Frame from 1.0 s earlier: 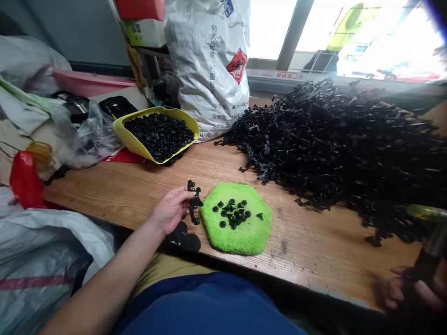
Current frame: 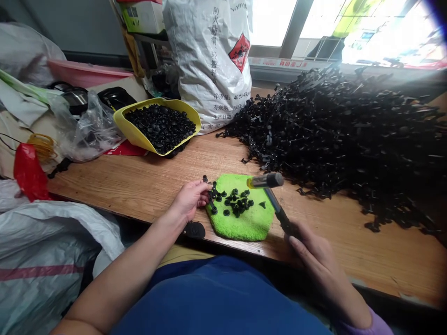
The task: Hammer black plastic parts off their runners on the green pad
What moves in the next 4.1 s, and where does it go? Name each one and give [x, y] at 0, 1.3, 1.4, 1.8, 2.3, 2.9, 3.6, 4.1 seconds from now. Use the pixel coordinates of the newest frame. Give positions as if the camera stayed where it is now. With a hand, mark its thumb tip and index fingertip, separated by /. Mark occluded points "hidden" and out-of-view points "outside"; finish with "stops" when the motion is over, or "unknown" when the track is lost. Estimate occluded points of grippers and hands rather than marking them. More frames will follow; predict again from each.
yellow-faced mallet with black grip: [281, 213] [250, 206] [249, 205] [273, 203] [272, 206] [266, 202] [255, 201] [254, 201]
left hand: [214, 187]/[210, 188] [216, 187]/[210, 189] [216, 187]/[211, 189] [221, 191]/[220, 191] [225, 191]/[223, 192] stops
right hand: [292, 238]/[281, 225] [271, 223]/[272, 231] [271, 225]/[274, 234] [291, 225]/[278, 227] [290, 227]/[279, 231] [285, 224]/[272, 221] [276, 218]/[277, 229] [273, 219]/[275, 230]

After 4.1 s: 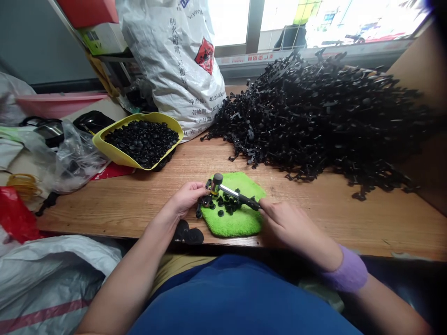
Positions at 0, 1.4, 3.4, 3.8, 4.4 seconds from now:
yellow-faced mallet with black grip: [242, 197] [266, 201] [399, 203] [400, 201] [391, 203]
black plastic runner with round parts: [205, 197] [191, 214] hidden hidden hidden
black plastic runner with round parts: hidden hidden hidden [288, 127] [199, 170]
left hand: [214, 193]/[212, 196] [198, 207]/[200, 205] [278, 130]/[284, 128] [296, 131]/[294, 129] [205, 167]/[196, 170]
right hand: [262, 211]/[266, 221] [282, 218]/[275, 222] [393, 213]/[380, 213] [392, 212]/[380, 212] [380, 214]/[373, 214]

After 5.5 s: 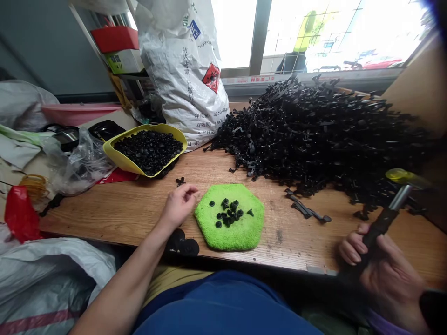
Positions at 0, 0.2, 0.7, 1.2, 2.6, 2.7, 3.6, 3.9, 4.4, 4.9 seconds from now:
yellow-faced mallet with black grip: [383, 221] [381, 220] [376, 224] [385, 220] [314, 214] [309, 213] [238, 207] [243, 206] [279, 213] [281, 214]
black plastic runner with round parts: [182, 185] [182, 189] [182, 191] [180, 199] [205, 198] [205, 197] [203, 196] [204, 198] [207, 194] [221, 192]
left hand: [197, 192]/[198, 193] [176, 189]/[174, 177] [180, 189]/[184, 189] [172, 198]/[183, 191] [209, 197]/[204, 198] [208, 197]/[202, 198] [208, 195]/[201, 198] [209, 196]/[201, 199] [208, 195]/[208, 197] [223, 190]/[220, 194]

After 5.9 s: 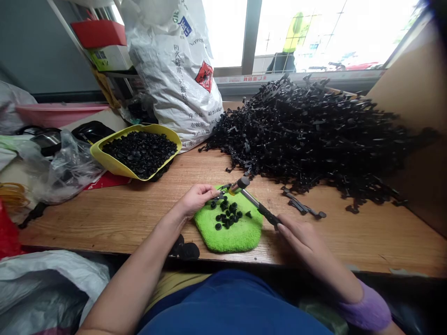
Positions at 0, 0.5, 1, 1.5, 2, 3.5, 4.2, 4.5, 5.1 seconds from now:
yellow-faced mallet with black grip: [262, 208] [257, 205] [253, 206] [317, 211] [366, 214] [381, 212] [367, 214] [358, 212] [359, 212]
black plastic runner with round parts: [302, 205] [302, 205] [302, 205] [302, 205] [302, 205] [313, 207] [197, 196] [197, 221] [210, 212]
right hand: [280, 226]/[274, 233] [277, 218]/[275, 224] [270, 216]/[272, 224] [326, 229]/[324, 246] [368, 225]/[357, 230] [379, 228]/[370, 228] [367, 228]/[358, 225] [355, 229]/[349, 228] [356, 228]/[350, 226]

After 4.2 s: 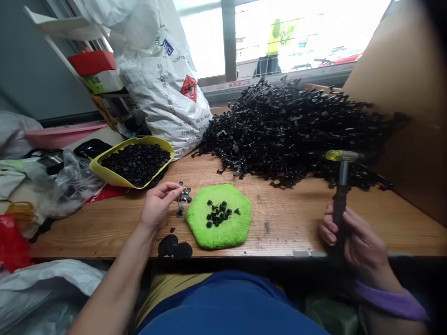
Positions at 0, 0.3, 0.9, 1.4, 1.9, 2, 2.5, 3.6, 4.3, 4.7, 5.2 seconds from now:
yellow-faced mallet with black grip: [340, 199] [331, 198] [332, 198] [332, 198] [329, 198] [328, 197] [319, 196] [250, 212] [235, 219] [246, 209] [258, 217]
black plastic runner with round parts: [183, 197] [187, 221] [199, 212] [189, 216] [198, 212] [199, 212] [201, 212] [199, 211] [200, 211] [199, 211] [193, 229]
left hand: [184, 191]/[183, 189] [187, 217]/[182, 212] [195, 221]/[193, 218] [193, 218]/[192, 212] [201, 210]/[199, 205] [203, 211]/[200, 206] [202, 212]/[199, 208] [202, 211]/[196, 208] [204, 208]/[198, 208] [205, 208]/[198, 208] [197, 226]/[196, 221]
right hand: [341, 212]/[334, 211] [330, 215]/[326, 214] [330, 213]/[326, 212] [331, 213]/[325, 213] [330, 212]/[324, 213] [330, 212]/[323, 213] [319, 211]/[316, 212] [259, 231]/[259, 235] [257, 233]/[259, 237] [259, 227]/[256, 230] [276, 235]/[274, 240]

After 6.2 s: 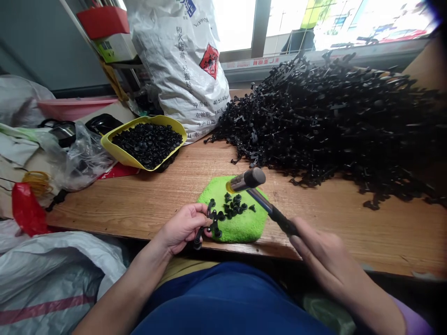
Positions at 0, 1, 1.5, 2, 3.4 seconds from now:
yellow-faced mallet with black grip: [275, 214] [276, 224] [272, 224] [254, 224] [332, 210]
left hand: [215, 220]/[210, 216] [216, 212]/[211, 212] stops
right hand: [288, 238]/[282, 239] [295, 247]/[287, 243] [293, 247]/[284, 243] [282, 242]/[278, 243] [341, 232]/[333, 238]

